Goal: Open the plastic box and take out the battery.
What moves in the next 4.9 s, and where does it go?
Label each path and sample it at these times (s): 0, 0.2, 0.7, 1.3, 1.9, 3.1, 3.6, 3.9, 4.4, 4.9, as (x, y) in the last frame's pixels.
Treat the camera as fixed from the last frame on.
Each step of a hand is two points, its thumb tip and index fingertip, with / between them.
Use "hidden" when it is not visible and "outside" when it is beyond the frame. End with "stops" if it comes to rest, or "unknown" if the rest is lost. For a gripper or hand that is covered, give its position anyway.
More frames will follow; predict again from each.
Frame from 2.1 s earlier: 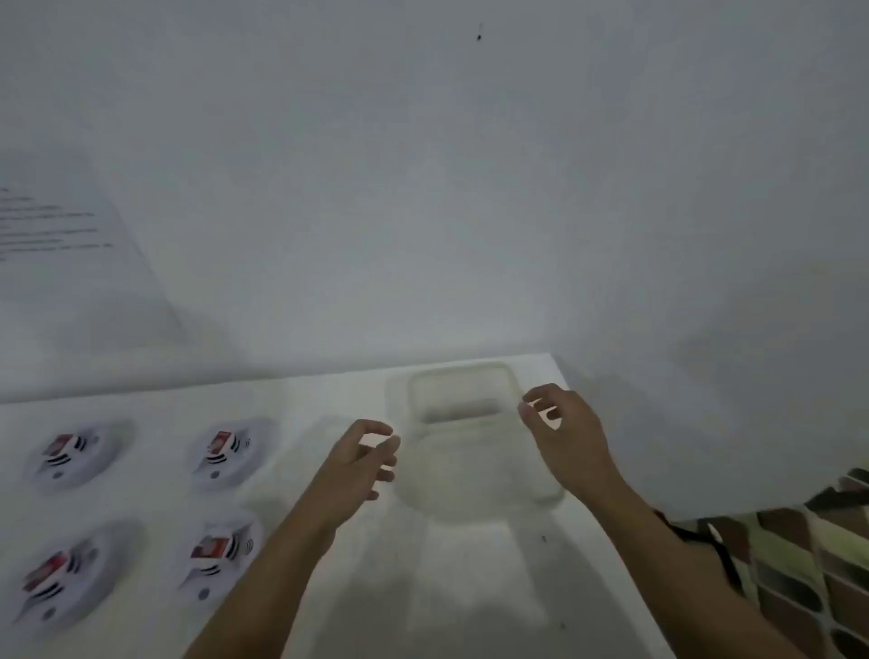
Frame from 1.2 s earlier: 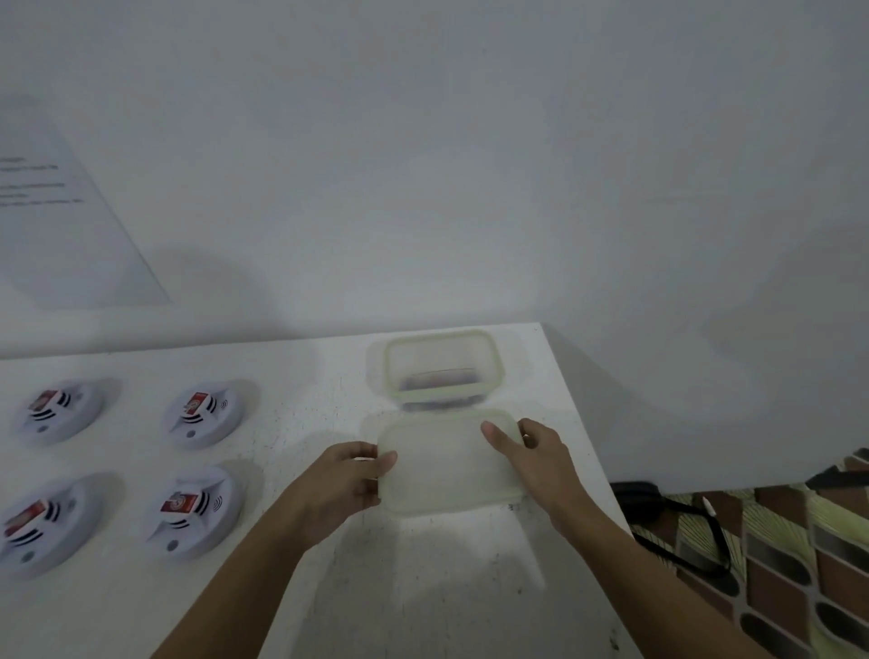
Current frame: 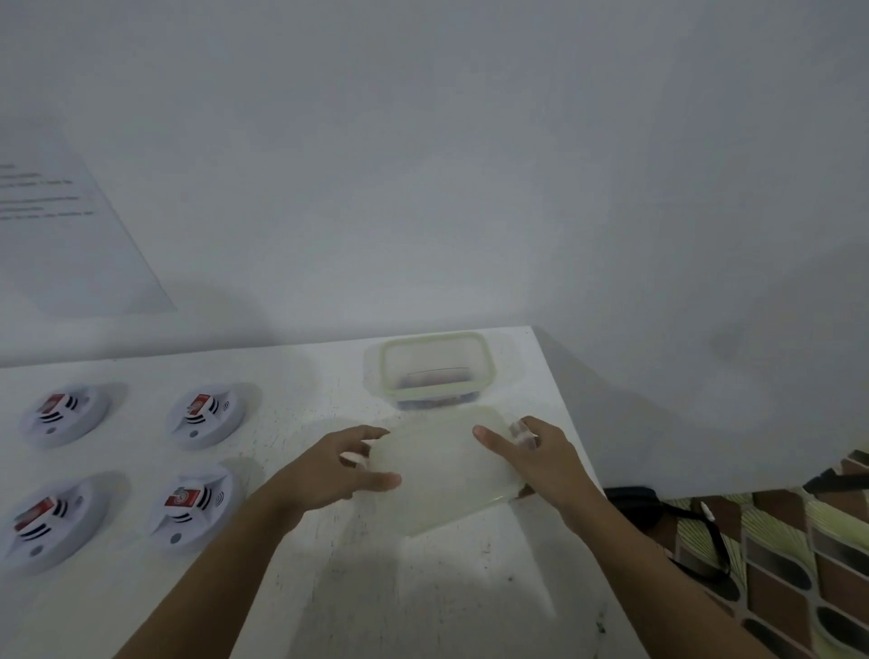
empty clear plastic box: (445, 476) (435, 486) (437, 497) (439, 497) (441, 498) (452, 490) (460, 491) (457, 491) (443, 484) (443, 484)
clear lid with green seal: (445, 466) (435, 477) (437, 489) (438, 489) (441, 490) (448, 480) (454, 478) (446, 463) (367, 387) (413, 356)
left hand: (401, 475)/(397, 439) (413, 487)/(405, 460) (416, 482)/(415, 484) (415, 483)/(387, 466) (418, 476)/(398, 463) (471, 544)/(450, 426) (464, 554)/(454, 433) (457, 523)/(436, 407) (391, 424)/(383, 365) (397, 343)/(420, 342)
right hand: (477, 429)/(502, 436) (472, 457)/(493, 430) (461, 442)/(482, 474) (455, 440)/(482, 462) (462, 441)/(496, 464) (474, 464)/(513, 460) (515, 510)/(498, 456) (483, 532)/(482, 439) (485, 450)/(494, 389) (452, 336)/(468, 341)

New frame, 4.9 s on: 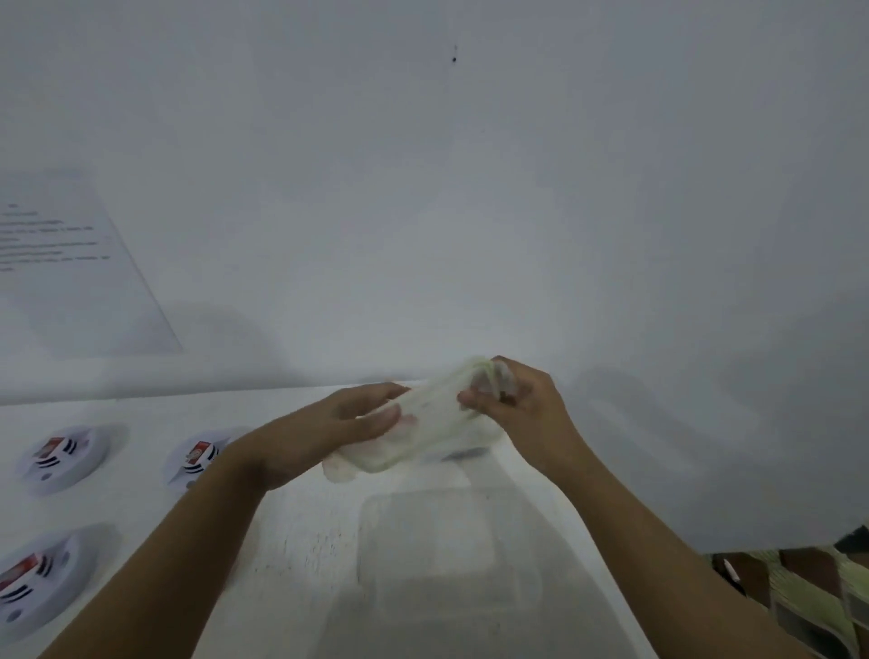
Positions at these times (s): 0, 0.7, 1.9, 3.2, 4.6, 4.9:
clear lid with green seal: (421, 419) (441, 346) (433, 402) stops
clear plastic box of batteries: (443, 427) (443, 427) (446, 459) (442, 469) (449, 485) (450, 489)
clear lid with green seal: (443, 416) (443, 416) (446, 448) (442, 458) (449, 474) (450, 479)
left hand: (404, 408)/(428, 402) (399, 351)/(403, 371) (389, 405)/(378, 431) (393, 448)/(369, 445) (432, 450)/(417, 473) (431, 478)/(430, 490)
right hand: (461, 395)/(478, 401) (476, 345)/(477, 351) (477, 385)/(489, 400) (468, 427)/(493, 447) (476, 476)/(485, 491) (475, 476)/(481, 481)

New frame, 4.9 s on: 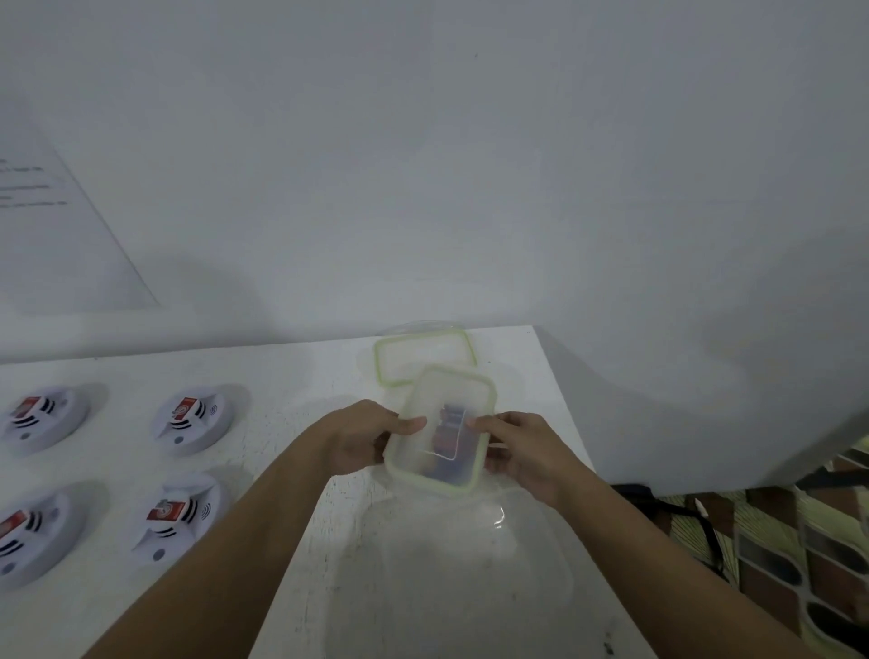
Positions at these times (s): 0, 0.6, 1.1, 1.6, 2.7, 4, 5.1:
clear lid with green seal: (443, 428) (431, 432) (434, 432) (434, 433) (435, 426) (422, 326) (424, 353)
left hand: (424, 427)/(423, 439) (418, 433)/(372, 424) (416, 430)/(391, 424) (418, 430)/(394, 415) (383, 417)/(373, 410) (373, 350)/(369, 343) (376, 423)/(375, 422)
right hand: (468, 424)/(474, 429) (451, 422)/(451, 427) (455, 426)/(455, 428) (457, 422)/(499, 440) (465, 393)/(512, 398) (483, 310)/(478, 315) (484, 405)/(478, 393)

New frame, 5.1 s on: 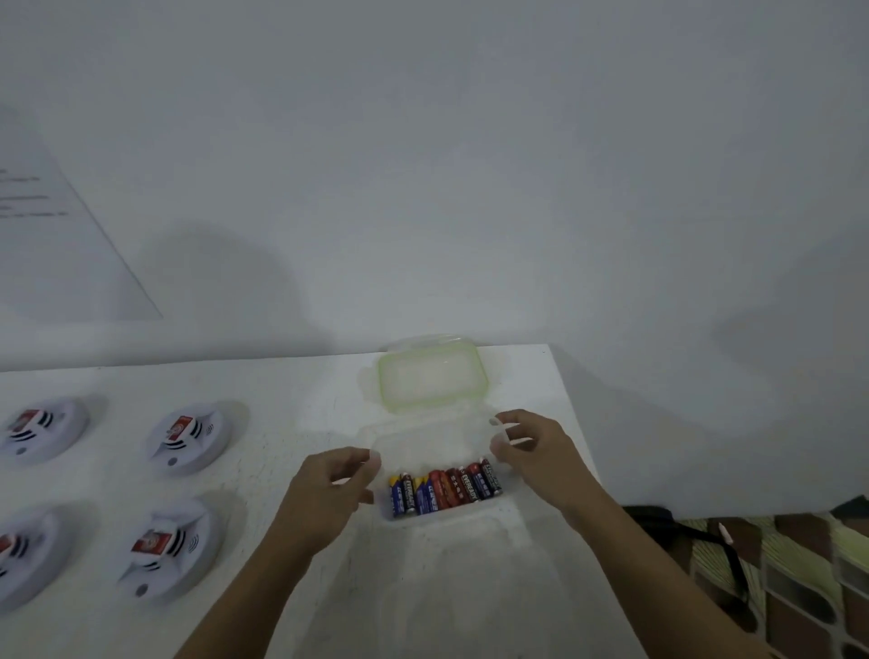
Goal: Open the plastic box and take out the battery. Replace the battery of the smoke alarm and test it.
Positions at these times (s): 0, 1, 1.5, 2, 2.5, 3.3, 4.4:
empty clear plastic box: (468, 591) (466, 607) (447, 530) (421, 537) stops
clear plastic box of batteries: (437, 470) (437, 442) stops
round white smoke alarm: (166, 552) (166, 552) (166, 552) (166, 552) (166, 552) (140, 537) (179, 444)
left hand: (375, 454)/(375, 451) (395, 586)/(395, 593) (386, 488)/(389, 495) (384, 479)/(388, 479) (190, 535)/(184, 519) (128, 525)/(161, 482) (136, 456)/(174, 382)
right hand: (492, 436)/(487, 422) (509, 567)/(520, 538) (498, 481)/(510, 438) (488, 475)/(505, 431) (334, 471)/(333, 470) (180, 514)/(182, 491) (131, 452)/(198, 408)

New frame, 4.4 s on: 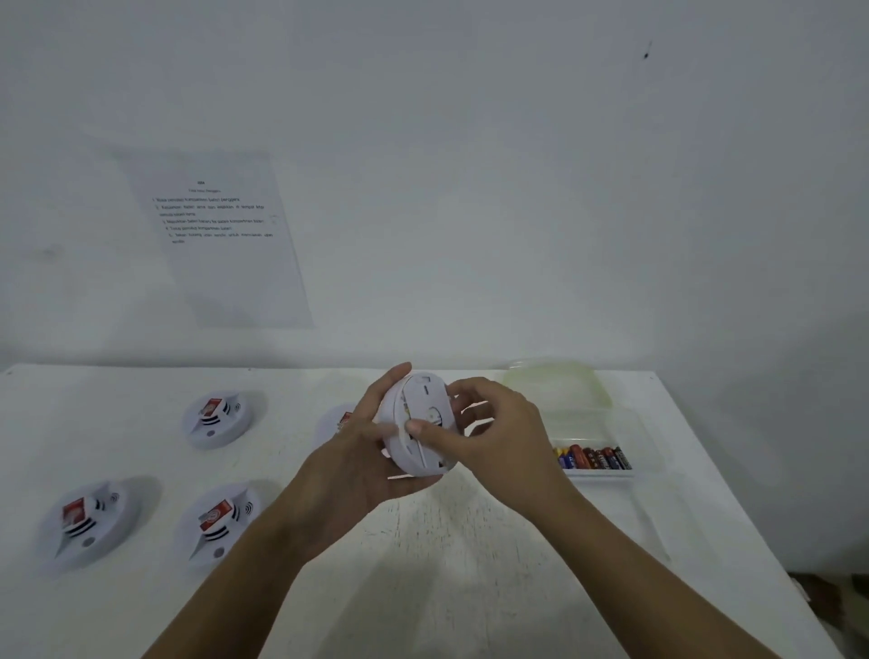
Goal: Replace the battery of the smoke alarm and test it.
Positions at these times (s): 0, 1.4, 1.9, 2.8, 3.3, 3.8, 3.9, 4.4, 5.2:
round white smoke alarm: (417, 424) (418, 410) (419, 411) (420, 435) (423, 430) (449, 457) (435, 458) (401, 482) (471, 421)
white alarm mounting plate: (428, 421) (426, 406) (426, 408) (434, 429) (501, 399) (538, 484) (507, 522) (471, 579) (474, 582)
black AA battery: hidden hidden hidden hidden (441, 458) (470, 483) (455, 485) (417, 510) (496, 449)
blue and yellow AA battery: hidden hidden hidden hidden (433, 442) (458, 466) (444, 468) (409, 492) (481, 432)
left hand: (411, 426)/(413, 372) (444, 457)/(424, 357) (441, 460)/(421, 363) (440, 491)/(431, 396) (452, 488)/(423, 386) (470, 518)/(447, 413) (457, 521)/(434, 415) (420, 544)/(401, 438) (503, 483)/(461, 379)
right hand: (413, 421)/(440, 394) (399, 414)/(442, 376) (411, 419)/(433, 375) (413, 452)/(440, 415) (498, 396)/(517, 345) (543, 506)/(558, 480) (515, 553)/(527, 517) (480, 595)/(491, 576) (509, 444)/(509, 432)

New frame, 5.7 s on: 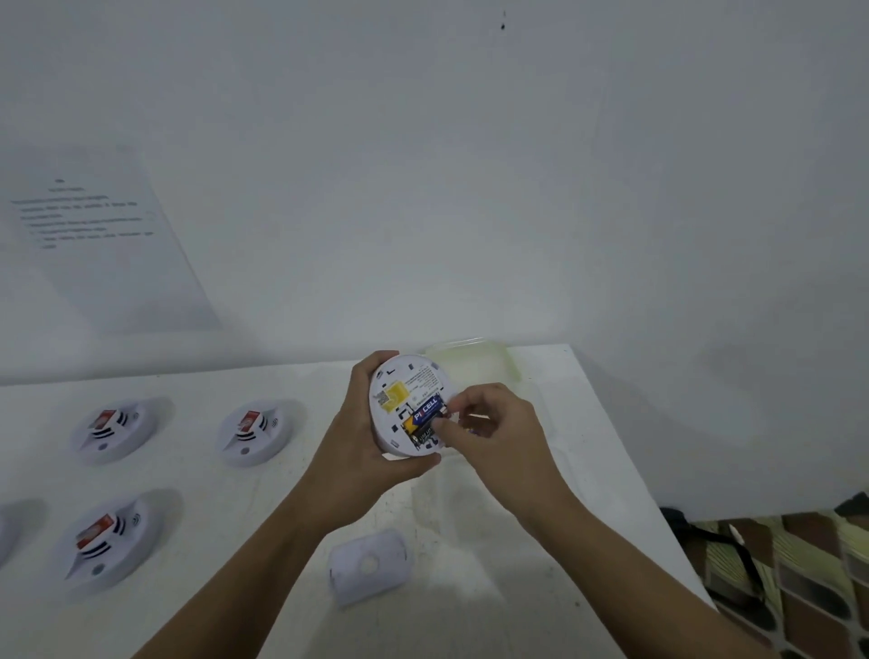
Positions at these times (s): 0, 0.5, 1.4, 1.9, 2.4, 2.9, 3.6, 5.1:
round white smoke alarm: (413, 405) (444, 415) (430, 440) (434, 432) (445, 423) (443, 433) (446, 427) (393, 449)
black AA battery: (426, 432) (463, 443) (500, 500) (512, 503) stops
blue and yellow AA battery: (424, 413) (455, 420) (439, 446) (444, 438) (454, 429) (452, 437) (457, 446) (464, 511)
left hand: (439, 460)/(406, 363) (476, 465)/(434, 373) (460, 493)/(420, 396) (469, 480)/(426, 387) (477, 472)/(434, 381) (478, 477)/(439, 395) (478, 475)/(448, 389) (429, 501)/(384, 407)
right hand: (434, 420)/(450, 411) (461, 420)/(476, 407) (486, 475)/(502, 482) (463, 434)/(470, 417) (460, 434)/(471, 412) (440, 455)/(458, 422) (464, 441)/(451, 432) (497, 429)/(493, 432)

